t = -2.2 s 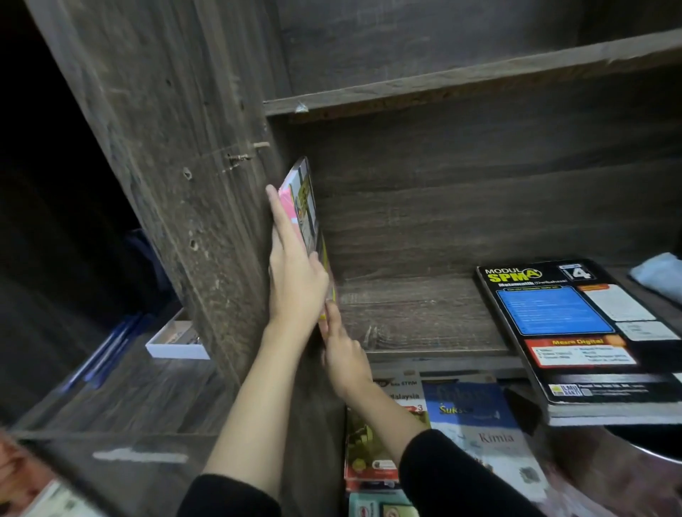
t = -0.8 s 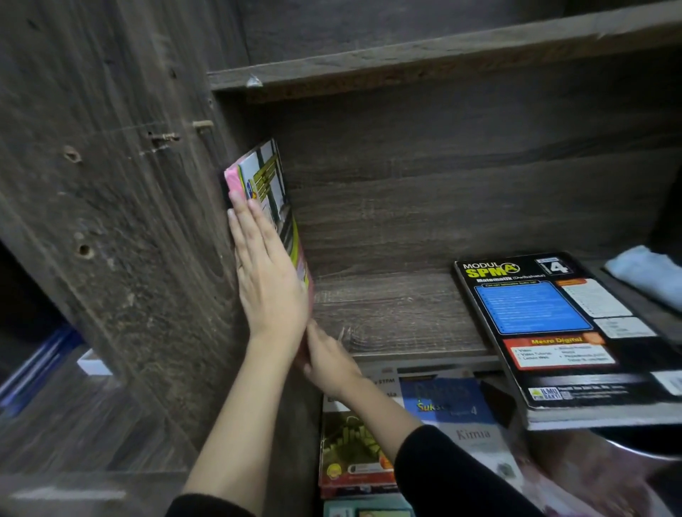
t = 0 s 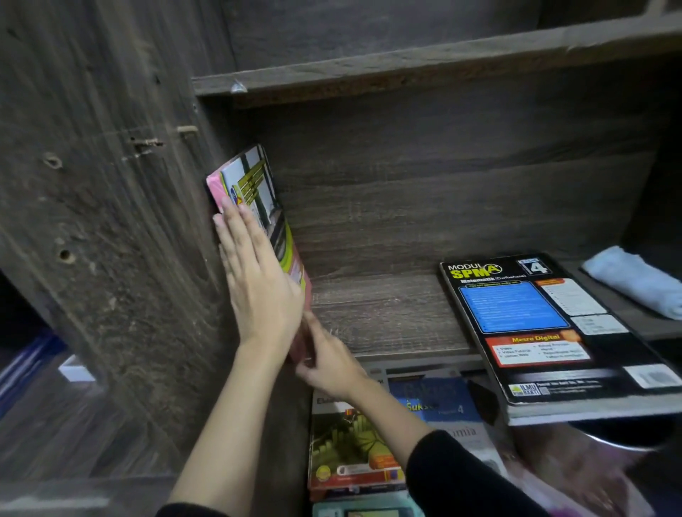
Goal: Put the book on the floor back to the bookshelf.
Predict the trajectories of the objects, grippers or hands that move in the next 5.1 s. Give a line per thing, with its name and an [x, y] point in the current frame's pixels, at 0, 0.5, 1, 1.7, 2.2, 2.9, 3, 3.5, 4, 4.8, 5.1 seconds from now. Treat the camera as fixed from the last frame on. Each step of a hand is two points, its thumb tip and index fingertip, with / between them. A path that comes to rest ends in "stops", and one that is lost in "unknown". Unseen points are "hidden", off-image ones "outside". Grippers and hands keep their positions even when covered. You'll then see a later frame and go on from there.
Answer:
pink book with green and white cover picture: [271, 237] [393, 269] stops
black Modul SPM book: [541, 325] [541, 325] [534, 324] [526, 323] [539, 331] [531, 309] [525, 299] [488, 238] [352, 200] [270, 237] [279, 248]
left hand: [278, 263]/[238, 207] [394, 270]/[395, 256] [504, 327]/[478, 344] [501, 332]/[485, 340] [483, 333]/[478, 340] [465, 319]/[454, 325] [464, 312]/[447, 312] [586, 117]/[466, 120] [367, 186]/[321, 121] [268, 260]/[231, 209] [267, 256]/[215, 196]
right hand: [298, 361]/[302, 302] [489, 280]/[475, 266] [581, 309]/[619, 312] [570, 314]/[621, 314] [576, 334]/[593, 324] [576, 314]/[581, 285] [570, 302]/[577, 269] [508, 245]/[521, 204] [374, 277]/[381, 220] [295, 334]/[293, 281] [306, 372]/[308, 320]

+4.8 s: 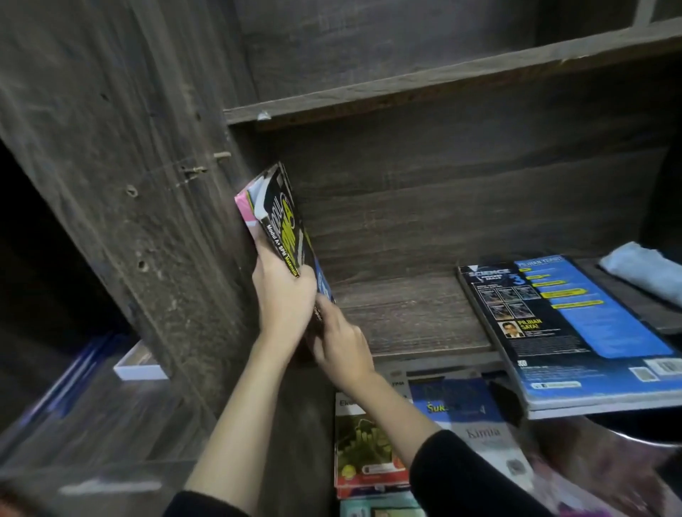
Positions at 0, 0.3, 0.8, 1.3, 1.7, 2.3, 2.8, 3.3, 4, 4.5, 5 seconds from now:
black Modul SPM book: [293, 245] [303, 255] [302, 250] [301, 250] [302, 251] [313, 248] stops
blue and black Science 3 book: [570, 328] [570, 328] [570, 328] [570, 328] [570, 328] [570, 328] [548, 328] [542, 329] [529, 335] [506, 284] [395, 204]
left hand: [293, 266]/[259, 222] [292, 263]/[246, 210] [286, 253]/[236, 221] [285, 265]/[261, 222] [284, 273]/[265, 222] [341, 258]/[346, 225] [481, 300]/[469, 323] [512, 332]/[492, 344] [483, 335]/[484, 333] [514, 187]/[503, 215] [405, 182]/[399, 174]
right hand: [319, 334]/[315, 286] [330, 370]/[330, 321] [324, 352]/[318, 308] [314, 348]/[315, 303] [315, 363]/[317, 306] [421, 310]/[415, 291] [583, 300]/[627, 284] [582, 314]/[641, 317] [589, 323]/[602, 308] [548, 273]/[540, 223] [423, 270]/[431, 196]

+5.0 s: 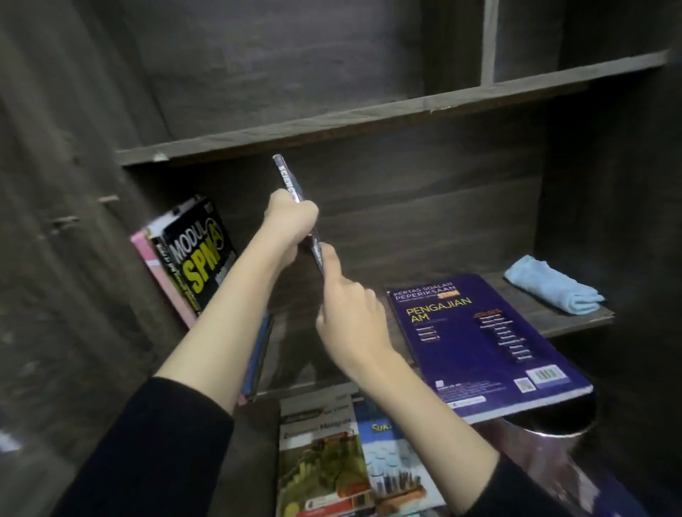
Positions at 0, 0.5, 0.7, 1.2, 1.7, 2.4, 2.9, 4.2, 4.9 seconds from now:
blue and black Science 3 book: [309, 235] [211, 289] [201, 298] [205, 290] [206, 294] [207, 295] [192, 271] [127, 277] [127, 277]
dark purple Pengajian Am book: [474, 341] [474, 341] [474, 341] [474, 341] [474, 341] [474, 341] [474, 341] [466, 347] [460, 320]
left hand: [310, 216]/[307, 208] [220, 246]/[206, 216] [201, 263]/[181, 228] [207, 274]/[168, 246] [205, 290]/[158, 264] [209, 297]/[169, 266] [231, 289]/[206, 261] [417, 345]/[404, 346] [422, 288]/[389, 286]
right hand: [325, 300]/[327, 231] [250, 336]/[258, 285] [241, 363]/[245, 303] [239, 371]/[233, 316] [245, 403]/[235, 325] [237, 395]/[239, 328] [307, 337]/[302, 328] [503, 336]/[529, 343] [490, 313]/[492, 290]

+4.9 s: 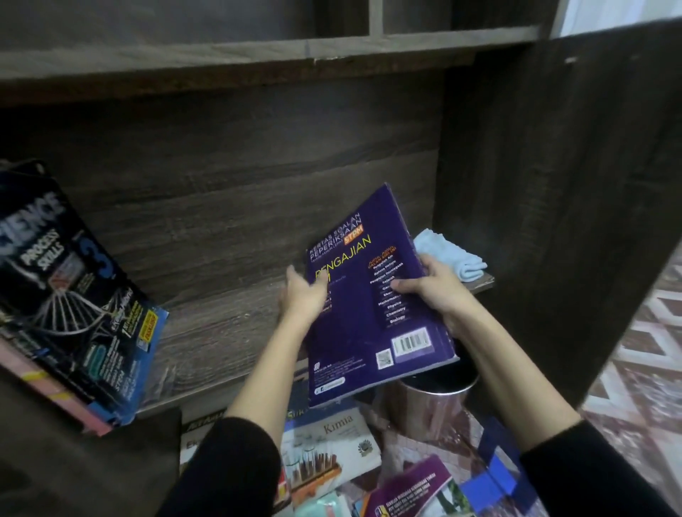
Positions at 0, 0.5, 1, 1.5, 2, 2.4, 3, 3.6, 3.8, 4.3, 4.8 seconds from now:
dark purple Pengajian Am book: [364, 298] [268, 240] [82, 260] [53, 278] [35, 288] [62, 280] [66, 272] [66, 272] [26, 275] [70, 306] [70, 306]
left hand: [327, 268]/[294, 267] [290, 178]/[239, 123] [123, 227]/[24, 134] [86, 289]/outside [47, 321]/outside [62, 325]/outside [62, 327]/outside [50, 333]/outside [59, 336]/[29, 302] [340, 358]/[351, 352] [401, 462]/[403, 453]
right hand: [392, 289]/[394, 265] [288, 266]/[294, 207] [127, 338]/[132, 273] [120, 374]/[97, 326] [113, 450]/[108, 342] [117, 431]/[126, 339] [126, 419]/[127, 334] [148, 408]/[143, 362] [207, 354]/[201, 332] [410, 349]/[407, 341] [458, 462]/[467, 459]

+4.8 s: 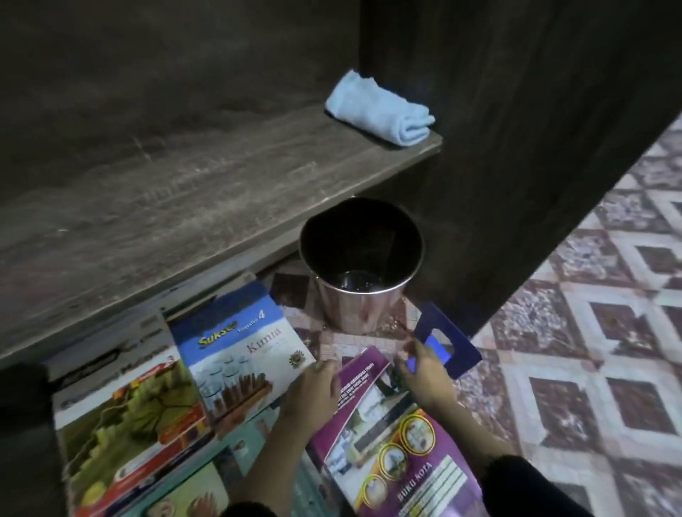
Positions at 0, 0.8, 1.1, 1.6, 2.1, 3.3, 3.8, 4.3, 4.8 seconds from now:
purple school notebooks: [392, 448] [386, 450] [391, 448] [405, 434] [440, 391] outside [42, 125] [254, 125] [357, 244]
pink Science 5 book: hidden hidden hidden hidden hidden hidden [71, 256] [192, 229] [239, 217]
left hand: [336, 369]/[338, 358] [346, 406]/[321, 381] [352, 408]/[335, 392] [362, 381]/[360, 361] [384, 312]/[384, 275] outside outside outside/[172, 38] [289, 137]/[267, 170]
right hand: [396, 355]/[405, 348] [383, 398]/[410, 391] [395, 404]/[414, 410] [408, 390]/[416, 388] [456, 341]/[459, 325] outside [169, 251]/[151, 150] [235, 230]/[255, 188] [265, 249]/[283, 256]

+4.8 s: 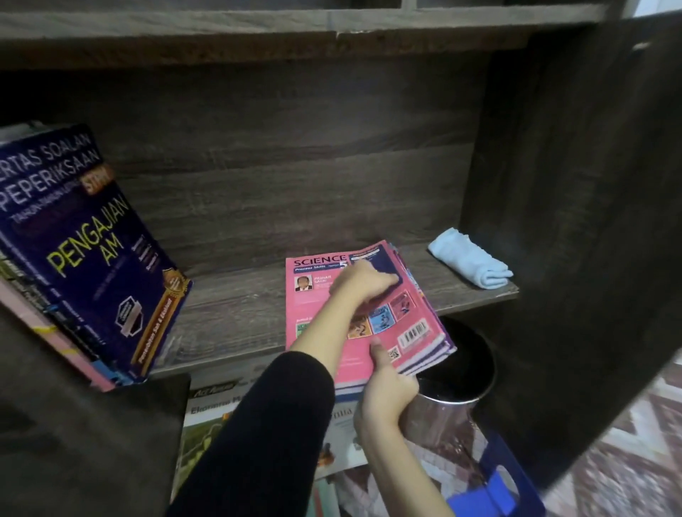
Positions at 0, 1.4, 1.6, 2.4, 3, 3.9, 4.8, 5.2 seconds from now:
purple school notebooks: [432, 354] [384, 316] stops
pink Science 5 book: [357, 314] [352, 316] [351, 315] [235, 239] [67, 266] [88, 255] [97, 260] [81, 244]
left hand: [400, 274]/[381, 289] [303, 323]/[304, 326] [300, 325]/[304, 329] [195, 166]/[195, 163] [25, 191]/outside [40, 258]/outside [31, 252]/outside [159, 256]/[167, 233]
right hand: [368, 339]/[377, 347] [385, 312]/[412, 307] [395, 314]/[410, 298] [270, 287]/[277, 228] [113, 355]/[91, 303] [123, 386]/[152, 312] [137, 389]/[157, 321] [282, 310]/[275, 301]

